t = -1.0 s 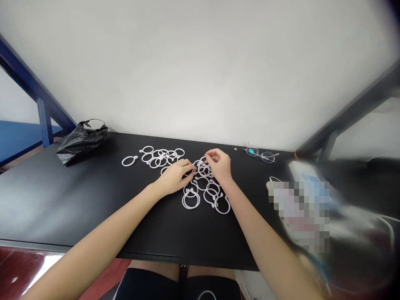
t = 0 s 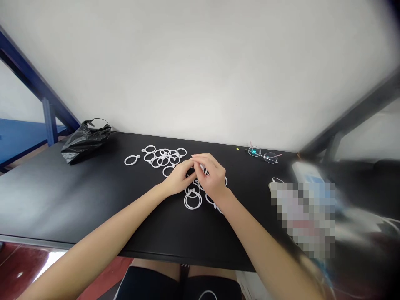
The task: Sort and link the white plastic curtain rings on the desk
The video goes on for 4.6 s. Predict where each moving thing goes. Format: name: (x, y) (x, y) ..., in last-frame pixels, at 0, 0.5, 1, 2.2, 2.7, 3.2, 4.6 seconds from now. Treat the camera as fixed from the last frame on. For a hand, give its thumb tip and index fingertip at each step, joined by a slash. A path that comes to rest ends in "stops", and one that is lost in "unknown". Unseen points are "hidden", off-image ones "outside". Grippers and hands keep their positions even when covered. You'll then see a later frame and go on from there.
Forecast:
left hand: (197, 171)/(201, 170) (194, 168)/(196, 171) (195, 172)/(198, 173) (196, 171)/(196, 176) stops
right hand: (198, 163)/(190, 161) (196, 166)/(183, 164) (195, 168)/(182, 166) (191, 166)/(183, 165) stops

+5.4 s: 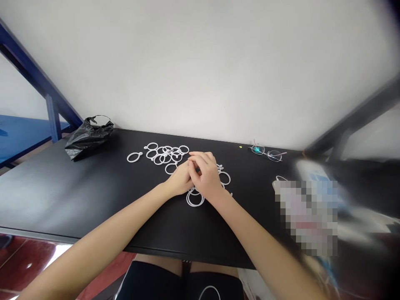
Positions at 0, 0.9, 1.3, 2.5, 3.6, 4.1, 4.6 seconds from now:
white plastic curtain ring: hidden (199, 156) (200, 153) (201, 155) (197, 148) (217, 145) (216, 146)
left hand: (200, 173)/(204, 172) (199, 167)/(203, 166) (198, 164)/(203, 164) (195, 158)/(198, 163) (194, 147)/(194, 155) (215, 142)/(214, 144) (216, 141)/(214, 141)
right hand: (192, 162)/(186, 163) (195, 162)/(189, 160) (199, 161)/(192, 156) (218, 146)/(210, 146) (244, 139)/(235, 140) (225, 141)/(219, 144) (218, 142)/(213, 147)

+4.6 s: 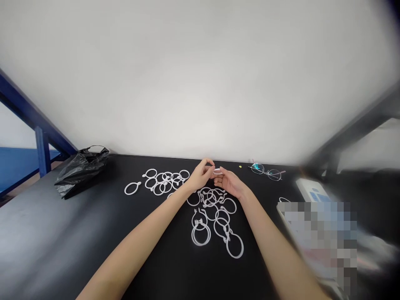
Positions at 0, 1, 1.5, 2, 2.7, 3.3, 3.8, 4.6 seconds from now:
white plastic curtain ring: (216, 171) (161, 181) hidden hidden hidden hidden hidden hidden
white plastic curtain ring: (194, 198) (194, 198) (194, 198) (194, 192) (215, 171) (221, 172) (218, 174) (165, 181)
left hand: (215, 167)/(213, 166) (161, 178)/(163, 179) (190, 194)/(194, 188) (192, 186)/(197, 186) (211, 167)/(213, 166) (216, 170)/(219, 165) (216, 168)/(218, 167) (169, 179)/(171, 170)

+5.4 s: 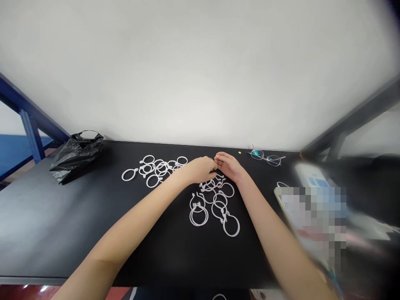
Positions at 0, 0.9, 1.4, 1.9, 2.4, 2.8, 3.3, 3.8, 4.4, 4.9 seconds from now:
white plastic curtain ring: hidden (199, 176) (216, 158) (212, 155) (214, 154) (214, 156) hidden hidden (182, 160) (180, 162)
left hand: (213, 174)/(212, 176) (201, 174)/(206, 176) (216, 153)/(217, 153) (217, 161)/(217, 155) (220, 156)/(211, 159) (219, 156)/(217, 165) (217, 156)/(211, 165) (215, 155)/(208, 164) (174, 168)/(183, 159) (174, 169)/(181, 162)
right hand: (216, 157)/(218, 155) (216, 155)/(218, 155) (220, 152)/(214, 156) (217, 156)/(217, 153) (221, 153)/(221, 156) (219, 155)/(220, 159) (217, 154)/(216, 157) (218, 153)/(216, 156) (222, 147)/(217, 152) (222, 147)/(218, 152)

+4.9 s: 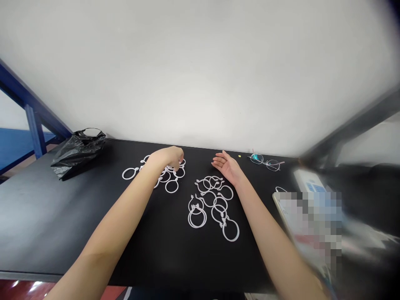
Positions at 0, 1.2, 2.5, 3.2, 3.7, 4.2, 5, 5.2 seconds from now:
left hand: (174, 170)/(181, 163) (201, 199)/(208, 192) (203, 197)/(209, 191) (205, 195)/(208, 191) (207, 193)/(208, 192) (206, 193)/(209, 190) (206, 192)/(207, 191) (207, 186)/(208, 189)

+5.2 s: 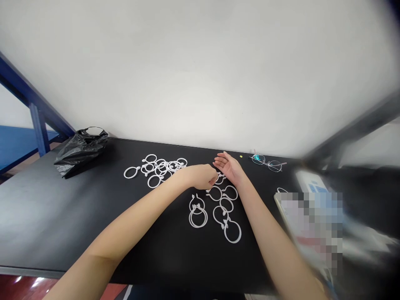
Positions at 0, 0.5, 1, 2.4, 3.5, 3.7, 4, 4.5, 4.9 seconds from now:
white plastic curtain ring: (216, 178) (218, 177) (222, 176) (223, 175) (223, 172) (223, 172) (221, 171) (223, 175) (223, 175)
left hand: (208, 186)/(209, 189) (213, 178)/(219, 182) (225, 182)/(212, 183) (224, 177)/(213, 184) (224, 178)/(216, 183) (228, 176)/(214, 185) (222, 176)/(213, 185) (222, 176)/(217, 183) (226, 180)/(218, 184)

